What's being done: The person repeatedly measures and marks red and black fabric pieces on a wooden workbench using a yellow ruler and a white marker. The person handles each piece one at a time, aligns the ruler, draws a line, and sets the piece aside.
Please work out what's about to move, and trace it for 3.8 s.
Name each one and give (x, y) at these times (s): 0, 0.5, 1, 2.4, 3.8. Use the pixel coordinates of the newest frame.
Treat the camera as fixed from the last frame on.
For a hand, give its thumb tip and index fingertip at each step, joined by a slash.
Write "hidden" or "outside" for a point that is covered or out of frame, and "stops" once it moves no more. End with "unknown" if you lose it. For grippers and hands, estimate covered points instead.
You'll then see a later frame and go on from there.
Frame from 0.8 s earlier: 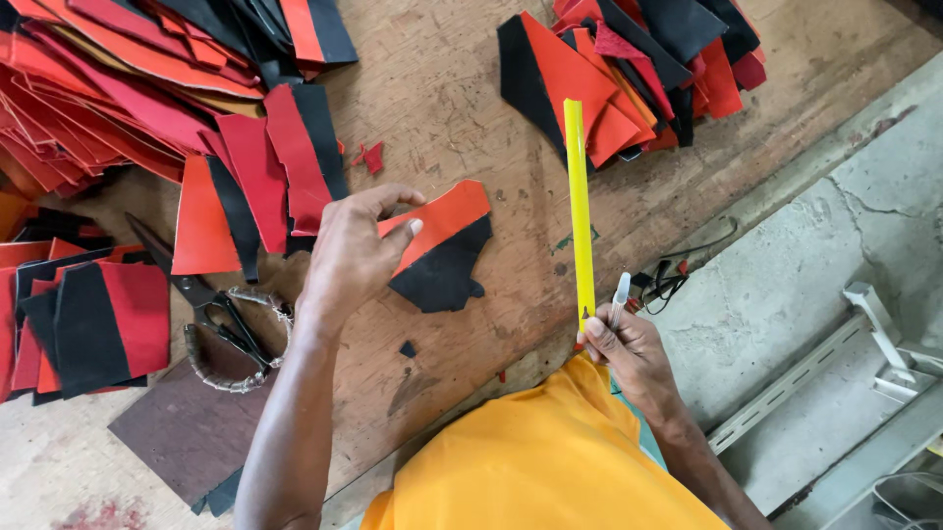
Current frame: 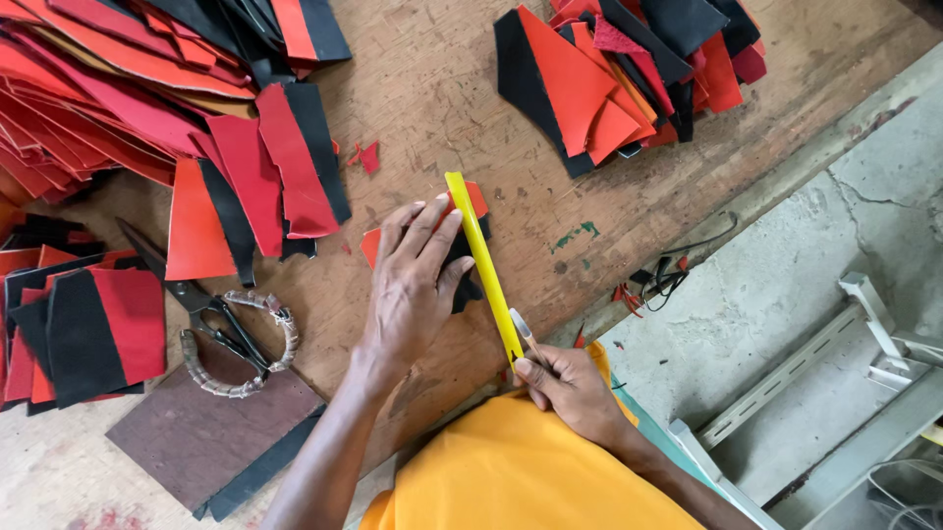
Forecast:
left hand: (466, 265)/(458, 210) (474, 264)/(473, 211) (475, 264)/(475, 216) (452, 254)/(435, 209) (480, 247)/(477, 197)

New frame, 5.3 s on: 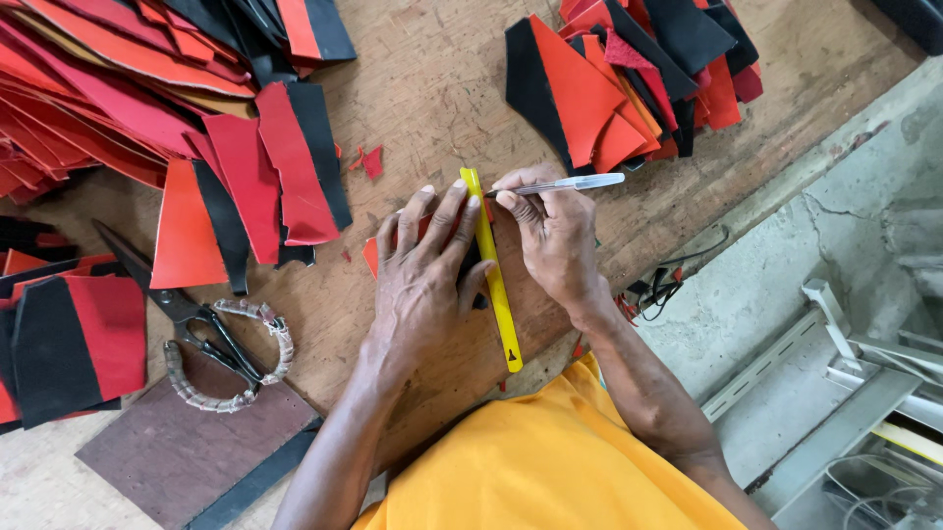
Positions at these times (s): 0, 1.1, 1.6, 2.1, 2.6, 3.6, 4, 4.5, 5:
yellow ruler: (492, 271) (492, 271) (493, 273) (492, 273) (491, 271) (495, 264) (522, 256) (563, 209) (476, 284)
white marker pen: (557, 185) (570, 219) (569, 220) (568, 239) (568, 213) (522, 329) (582, 305) (634, 267) (543, 336)
orange-red and black fabric piece: (436, 250) (436, 250) (436, 250) (436, 250) (436, 250) (436, 268) (466, 280) (480, 262) (467, 240)
left hand: (489, 270)/(472, 202) (488, 268)/(472, 201) (487, 267)/(472, 202) (488, 269)/(471, 202) (488, 269)/(472, 201) (426, 304)/(368, 243) (414, 276)/(386, 252) (433, 278)/(416, 271) (430, 239)/(421, 216)
right hand: (500, 195)/(503, 189) (510, 227)/(514, 221) (514, 226)/(518, 223) (514, 246)/(518, 240) (510, 219)/(513, 214) (529, 354)/(551, 342) (581, 336)/(587, 320) (618, 311)/(616, 307) (539, 372)/(540, 378)

